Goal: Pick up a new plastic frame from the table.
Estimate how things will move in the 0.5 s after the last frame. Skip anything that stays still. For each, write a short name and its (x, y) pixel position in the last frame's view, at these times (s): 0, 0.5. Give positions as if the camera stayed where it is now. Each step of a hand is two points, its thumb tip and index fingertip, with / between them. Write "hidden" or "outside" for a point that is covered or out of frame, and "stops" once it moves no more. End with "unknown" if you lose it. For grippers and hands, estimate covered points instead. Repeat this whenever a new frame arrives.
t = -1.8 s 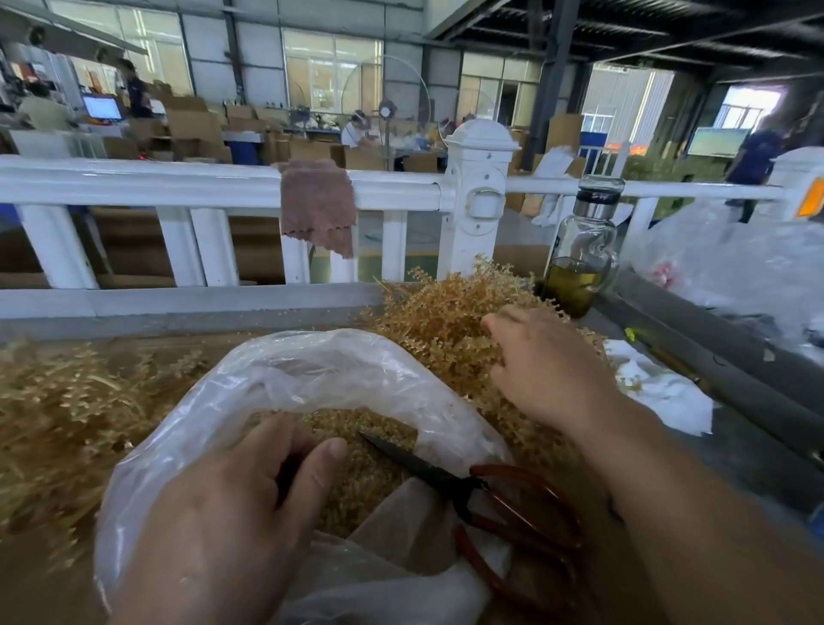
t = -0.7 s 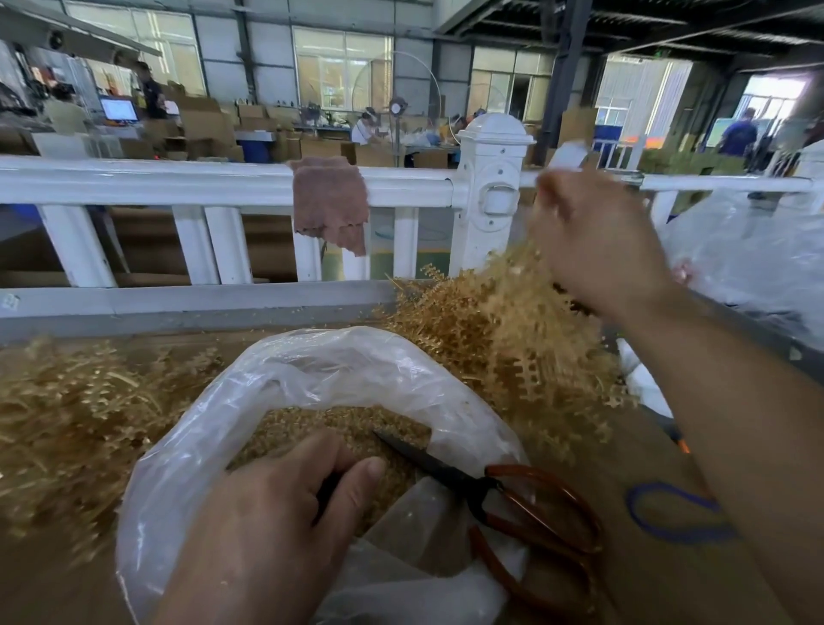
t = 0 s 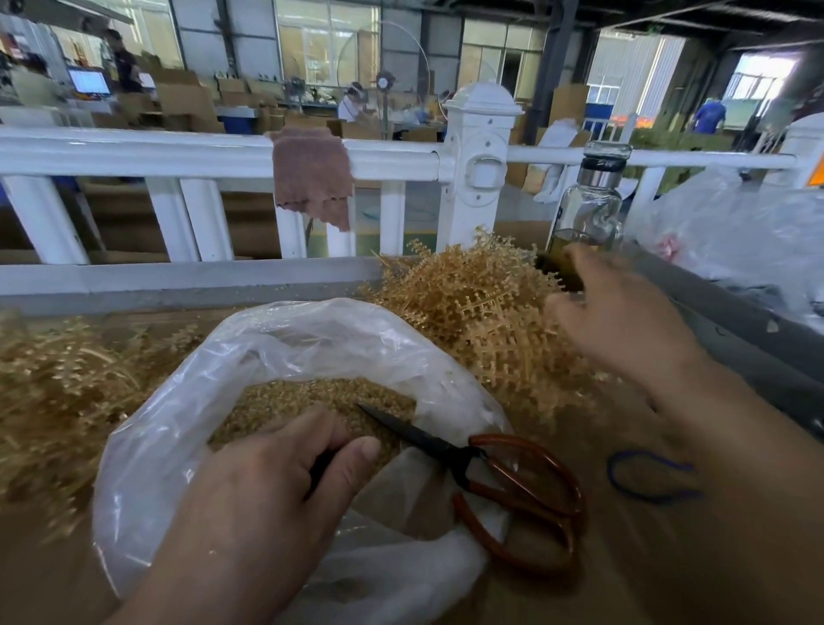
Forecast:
right hand: (542, 293)/(558, 252) (530, 323)/(537, 315)

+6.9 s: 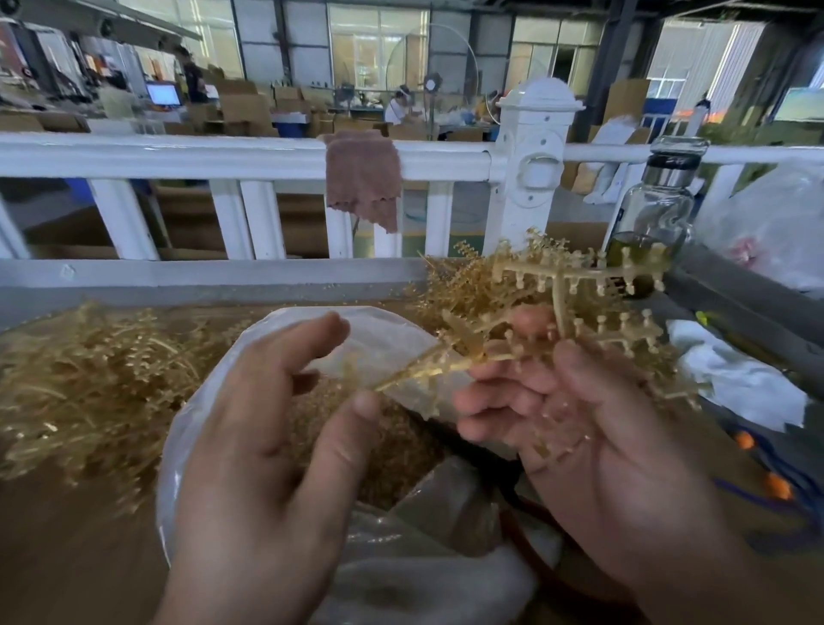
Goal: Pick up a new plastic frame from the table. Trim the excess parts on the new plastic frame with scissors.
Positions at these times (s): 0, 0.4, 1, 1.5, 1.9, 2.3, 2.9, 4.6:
golden branched plastic frame: (560, 322) (536, 367) (487, 382) (450, 380) (405, 372) (328, 415) (302, 411) hidden
right hand: (551, 343)/(499, 318) (532, 378)/(478, 356) (512, 386)/(454, 392) (517, 379)/(490, 408) (488, 394)/(463, 430) (460, 466)/(457, 412) (501, 477)/(472, 423) unknown

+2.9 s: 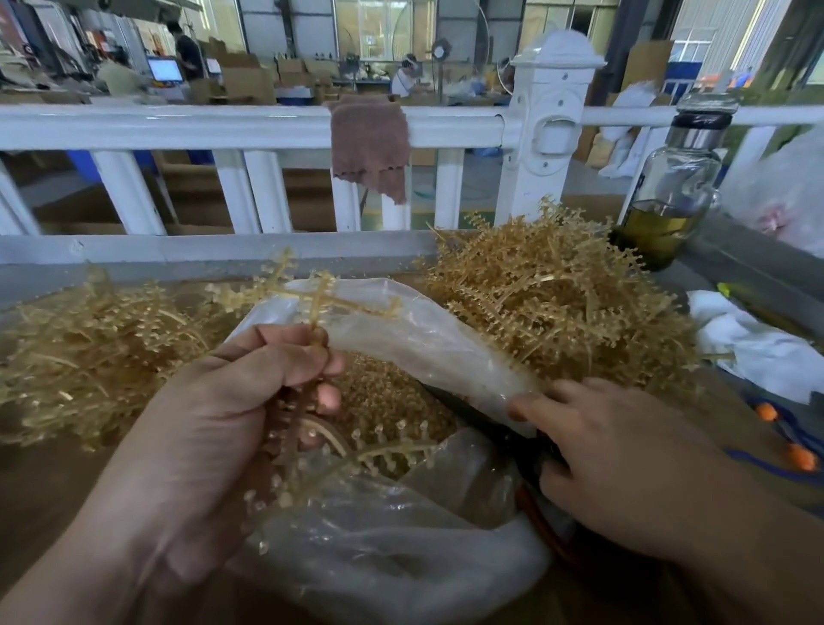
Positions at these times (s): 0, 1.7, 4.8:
red-handled scissors: (538, 461) hidden (475, 406)
golden branched plastic frame: (315, 374) hidden (374, 416)

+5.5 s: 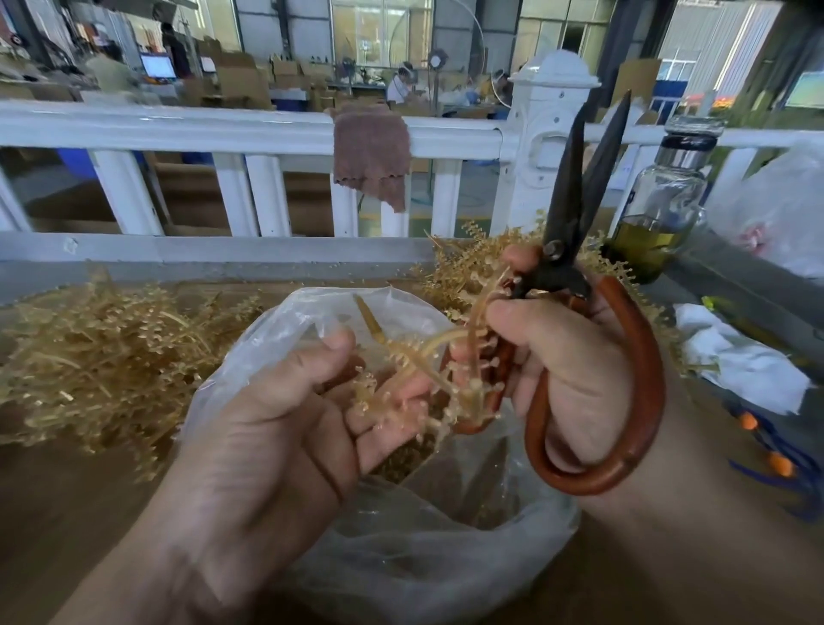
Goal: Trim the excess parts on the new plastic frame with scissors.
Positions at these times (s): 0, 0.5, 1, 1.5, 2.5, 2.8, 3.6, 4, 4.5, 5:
red-handled scissors: (563, 286) (500, 334) (501, 359) (514, 352) (526, 404) (526, 409) (502, 430) (508, 432) stops
golden branched plastic frame: (431, 361) (440, 389) (393, 388) (388, 425) (351, 367) (337, 381) (336, 380) (353, 385) stops
left hand: (365, 348)/(396, 332) (480, 433)/(467, 416) (405, 402)/(397, 395) (446, 446)/(414, 444) (394, 379)/(380, 380) (357, 355)/(370, 368) (355, 362)/(355, 360) (365, 373)/(363, 371) (366, 375)/(365, 375) (367, 376)/(369, 372)
right hand: (478, 319)/(490, 259) (459, 390)/(445, 308) (425, 413)/(439, 320) (448, 397)/(455, 321) (492, 435)/(461, 355) (485, 442)/(464, 365) (465, 481)/(456, 405) (466, 474)/(468, 416) (469, 475)/(469, 426) (468, 474)/(473, 428)

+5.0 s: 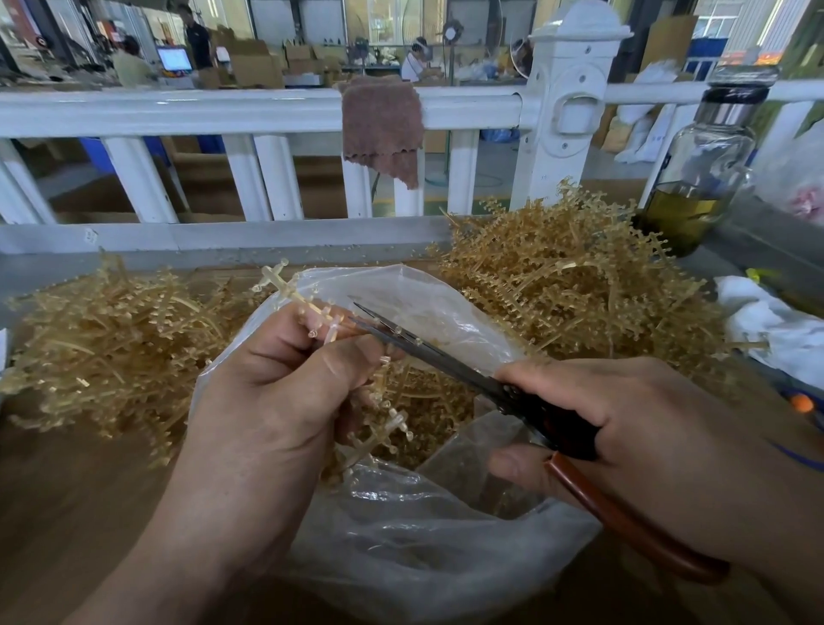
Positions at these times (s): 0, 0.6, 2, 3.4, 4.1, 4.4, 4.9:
golden branched plastic frame: (366, 369) (363, 365) (366, 363) (379, 364) (386, 365) stops
left hand: (377, 356)/(380, 353) (378, 350)/(370, 355) (375, 353)/(378, 353) (379, 345)/(378, 365) (383, 347)/(375, 371) (387, 354)/(379, 379) (382, 353)/(383, 370)
right hand: (490, 463)/(495, 412) (489, 456)/(507, 424) (493, 447)/(514, 429) (495, 444)/(524, 438) (491, 454)/(506, 428) (491, 445)/(513, 431) (485, 444)/(521, 442)

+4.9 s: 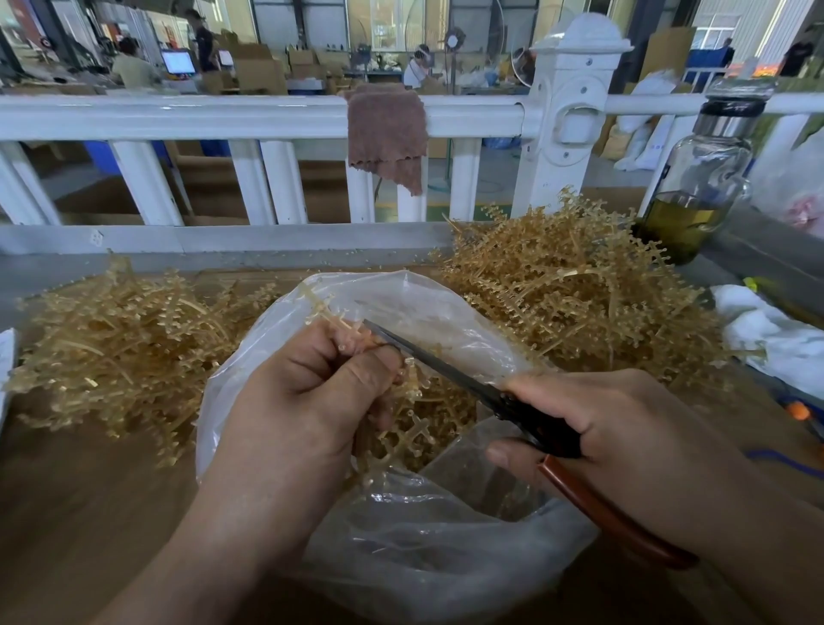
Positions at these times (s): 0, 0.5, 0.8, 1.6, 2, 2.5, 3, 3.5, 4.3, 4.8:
golden branched plastic frame: (397, 374) (382, 354) (381, 355) (392, 355) (397, 356) (400, 358) (392, 358) (389, 357) (386, 359) (392, 364)
left hand: (392, 357)/(390, 373) (363, 330)/(381, 359) (367, 339)/(376, 351) (382, 342)/(393, 359) (387, 344)/(398, 363) (386, 340)/(394, 363) (372, 335)/(392, 361) (373, 330)/(400, 357) (367, 331)/(397, 359) (394, 336)/(386, 356)
right hand: (490, 447)/(525, 445) (488, 451)/(482, 398) (494, 456)/(488, 401) (494, 447)/(484, 397) (500, 451)/(494, 408) (499, 449)/(506, 413) (492, 446)/(499, 423) (489, 448)/(495, 421) (486, 445)/(507, 437) (493, 449)/(507, 432)

